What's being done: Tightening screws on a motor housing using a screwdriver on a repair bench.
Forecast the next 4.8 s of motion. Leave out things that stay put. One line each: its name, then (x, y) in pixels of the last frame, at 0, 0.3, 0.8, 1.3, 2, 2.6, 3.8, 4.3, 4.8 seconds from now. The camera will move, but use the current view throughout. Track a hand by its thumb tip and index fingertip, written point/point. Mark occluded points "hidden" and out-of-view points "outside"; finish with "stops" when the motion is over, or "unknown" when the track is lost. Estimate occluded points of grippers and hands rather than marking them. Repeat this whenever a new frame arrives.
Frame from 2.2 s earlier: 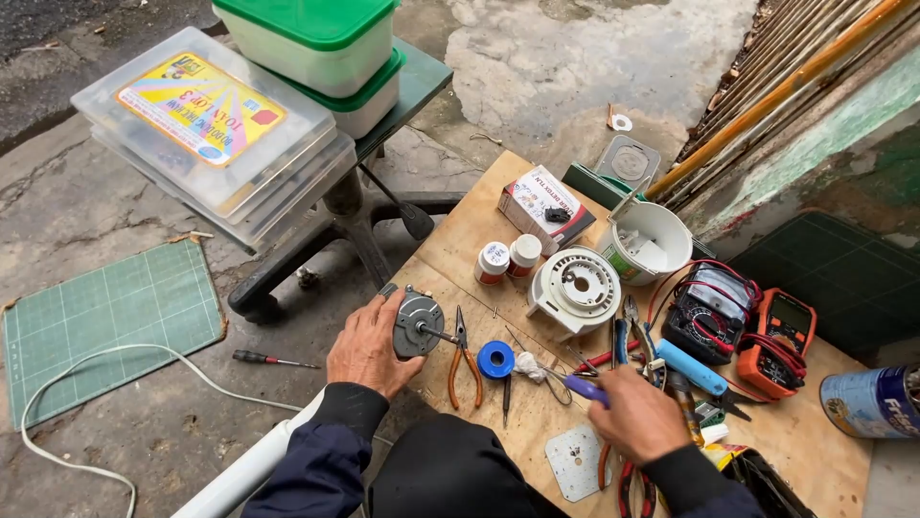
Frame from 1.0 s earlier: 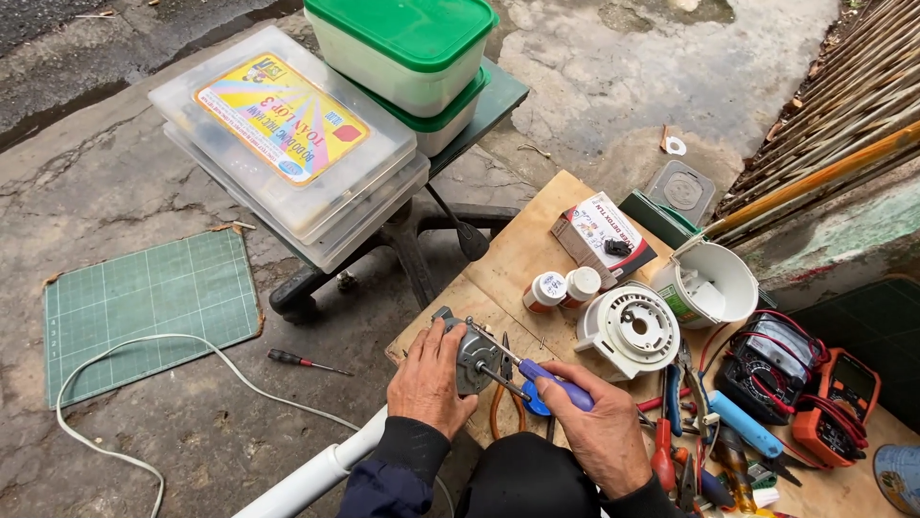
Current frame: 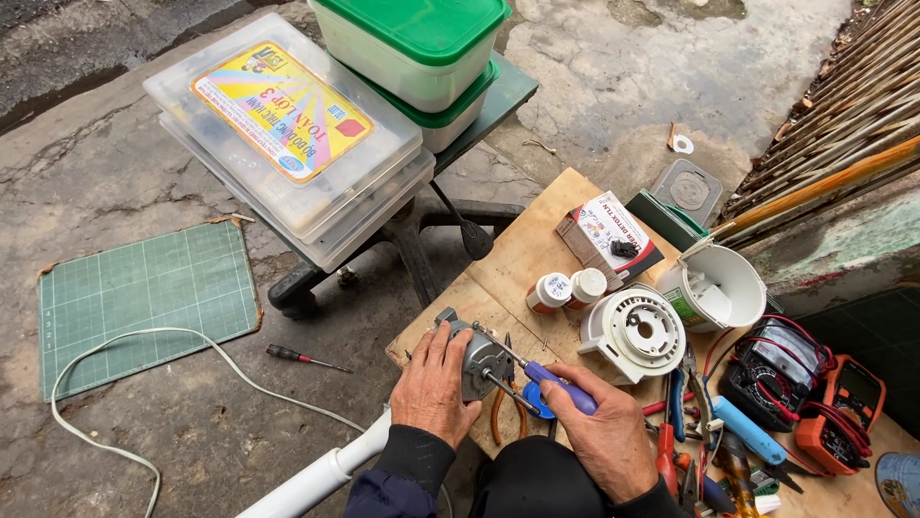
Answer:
purple-handled screwdriver: (538, 373) (538, 373) (545, 382) (550, 384) (562, 397) (564, 391) (558, 377) (555, 392) (572, 408)
grey metal fan motor: (480, 364) (481, 365) (479, 363) (479, 362) (494, 380) (485, 383) (483, 385) (485, 379) (487, 376)
left hand: (476, 406)/(469, 334) (476, 408)/(468, 336) (498, 403)/(454, 317) (498, 395)/(463, 328) (518, 411)/(494, 338) (478, 414)/(506, 342) (476, 416)/(504, 344) (476, 412)/(506, 348) (476, 414)/(497, 342)
right hand: (545, 387)/(541, 377) (546, 386)/(543, 377) (546, 391)/(526, 367) (544, 382)/(525, 366) (565, 394)/(541, 385) (561, 382)/(537, 392) (554, 381)/(557, 362) (553, 403)/(566, 398) (579, 386)/(568, 404)

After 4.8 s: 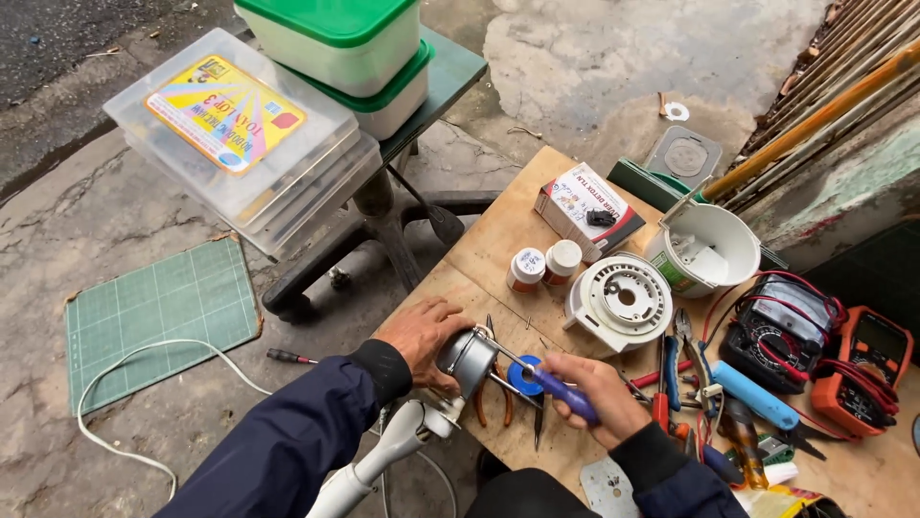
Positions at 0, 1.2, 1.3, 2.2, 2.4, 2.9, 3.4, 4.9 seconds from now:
purple-handled screwdriver: (543, 378) (530, 366) (529, 366) (529, 364) (530, 366) (529, 364) (529, 365) (607, 410)
left hand: (456, 396)/(472, 323) (452, 392)/(463, 298) (450, 390)/(453, 292) (349, 373)/(360, 361) (355, 400)/(338, 354) (517, 381)/(504, 360) (522, 343)/(521, 351) (490, 335)/(488, 327)
right hand: (547, 356)/(540, 376) (530, 379)/(544, 384) (526, 379)/(551, 377) (534, 369)/(530, 369) (528, 378)/(539, 365) (530, 367)/(538, 366) (541, 371)/(533, 361) (620, 431)/(621, 410)

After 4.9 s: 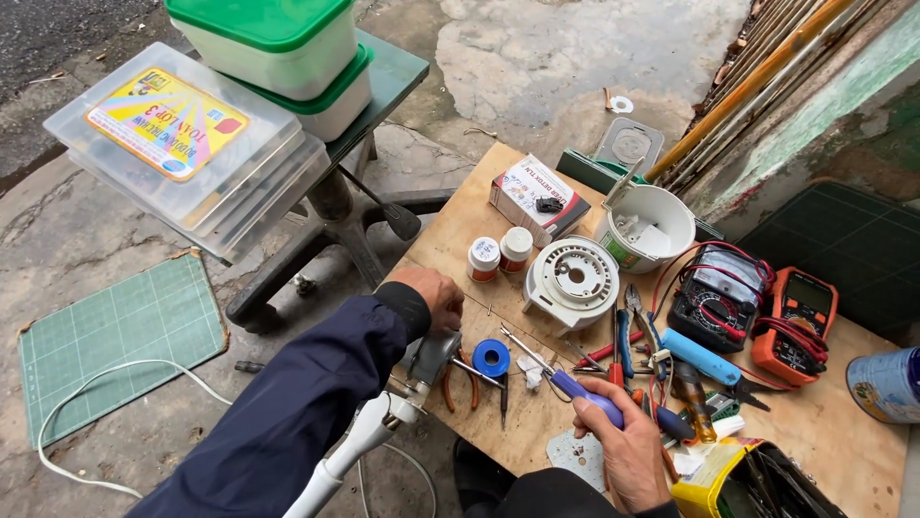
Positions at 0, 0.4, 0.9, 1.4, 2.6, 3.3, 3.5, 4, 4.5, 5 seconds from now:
purple-handled screwdriver: (563, 381) (575, 392) (535, 361) (501, 354) (383, 286) (386, 280) (398, 290) (497, 355) (485, 359) (485, 363)
grey metal fan motor: (433, 354) (433, 354) (433, 354) (433, 354) (405, 360) (408, 346) (402, 341) (413, 336) stops
white pedestal fan stand: (338, 468) (338, 468) (338, 468) outside outside outside stops
left hand: (453, 325)/(452, 317) (486, 320)/(482, 319) (397, 443)/(331, 402) (329, 484)/(320, 416) (308, 467)/(292, 404) (435, 376)/(395, 319) (428, 370)/(388, 309) (430, 369)/(388, 310) stops
right hand: (575, 399)/(577, 381) (589, 410)/(589, 393) (515, 379)/(517, 378) (481, 373)/(483, 371) (377, 312)/(415, 312) (379, 304)/(412, 303) (389, 313)/(420, 315) (508, 368)/(501, 349) (488, 374)/(484, 352) (478, 369)/(487, 369)

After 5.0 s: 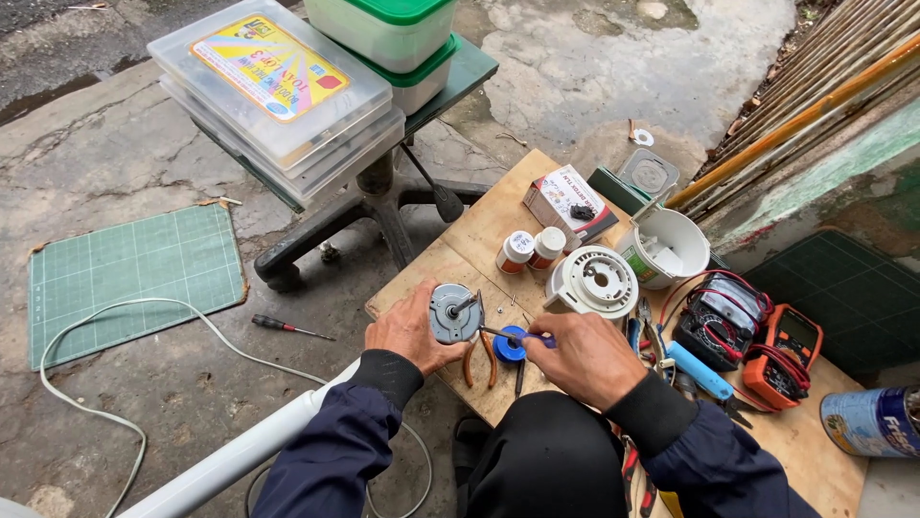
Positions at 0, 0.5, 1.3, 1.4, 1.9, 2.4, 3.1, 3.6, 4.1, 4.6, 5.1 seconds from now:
purple-handled screwdriver: (529, 340) (535, 378) (537, 394) (539, 390) (541, 400) (685, 470) (575, 407) (561, 387) (510, 303) (555, 368) (538, 404)
grey metal fan motor: (453, 314) (472, 339) (480, 351) (480, 351) (480, 351) (482, 348) (488, 361) (477, 342) (455, 327) (470, 339) (471, 337)
left hand: (468, 345)/(439, 287) (474, 369)/(463, 312) (435, 374)/(411, 360) (442, 412)/(406, 385) (436, 450)/(410, 385) (486, 379)/(445, 350) (475, 359)/(447, 357) (478, 331)/(454, 377) (455, 376)/(466, 290) (466, 375)/(488, 308) (466, 375)/(484, 307)
right hand: (525, 342)/(527, 346) (541, 377)/(534, 388) (541, 395)/(530, 383) (541, 399)/(531, 383) (551, 413)/(540, 397) (681, 484)/(676, 462) (551, 411)/(544, 418) (533, 386)/(532, 393) (482, 319)/(490, 334) (546, 374)/(547, 368) (542, 414)/(538, 400)

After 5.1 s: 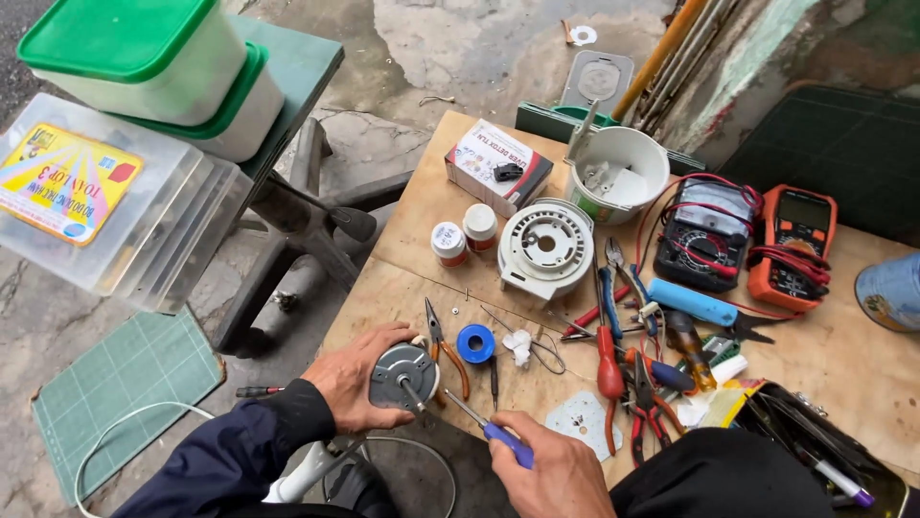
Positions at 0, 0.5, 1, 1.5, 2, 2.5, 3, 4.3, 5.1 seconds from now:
purple-handled screwdriver: (492, 429) (484, 422) (479, 420) (457, 404) (464, 426) (457, 413) (461, 415) (443, 382) (373, 369)
grey metal fan motor: (404, 377) (403, 380) (404, 379) (401, 379) (399, 377) (403, 358) (405, 360) (385, 357) (376, 365)
left hand: (411, 420)/(414, 334) (410, 426)/(413, 337) (410, 423)/(414, 336) (405, 422)/(414, 337) (407, 421)/(408, 338) (422, 370)/(406, 326) (423, 369)/(409, 327) (402, 362)/(392, 320) (398, 359)/(394, 329)
right hand: (495, 443)/(494, 422) (490, 435)/(486, 430) (483, 430)/(485, 426) (468, 412)/(461, 399) (446, 418)/(449, 399) (438, 400)/(439, 385) (440, 396)/(442, 380) (434, 395)/(451, 372) (368, 374)/(372, 354)

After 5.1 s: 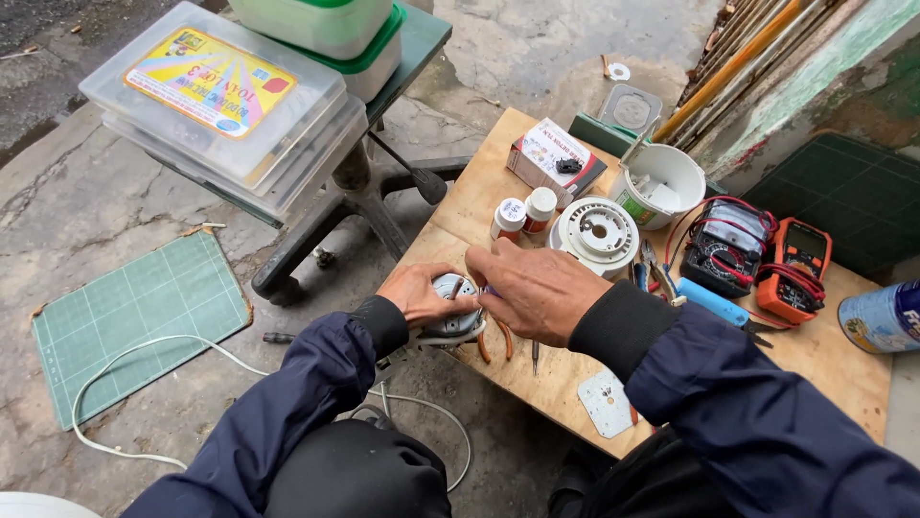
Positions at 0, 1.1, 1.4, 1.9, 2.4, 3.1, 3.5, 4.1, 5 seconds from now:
purple-handled screwdriver: (486, 292) (490, 279) (489, 289) (471, 313) (466, 368) (465, 312) (462, 305) (459, 308) (493, 389)
grey metal fan motor: (451, 307) (448, 301) (448, 302) (445, 304) (443, 302) (446, 300) (446, 300) (442, 302) (466, 321)
left hand: (479, 302)/(467, 279) (476, 297)/(459, 273) (474, 297)/(458, 275) (468, 296)/(458, 279) (472, 296)/(455, 277) (474, 295)/(459, 274) (471, 295)/(458, 274) (472, 297)/(459, 275) (504, 336)/(492, 292)
right hand: (482, 295)/(485, 279) (472, 282)/(480, 267) (475, 287)/(479, 284) (460, 310)/(464, 311) (461, 380)/(464, 373) (454, 304)/(469, 297) (449, 292)/(464, 278) (452, 289)/(465, 274) (490, 401)/(488, 386)

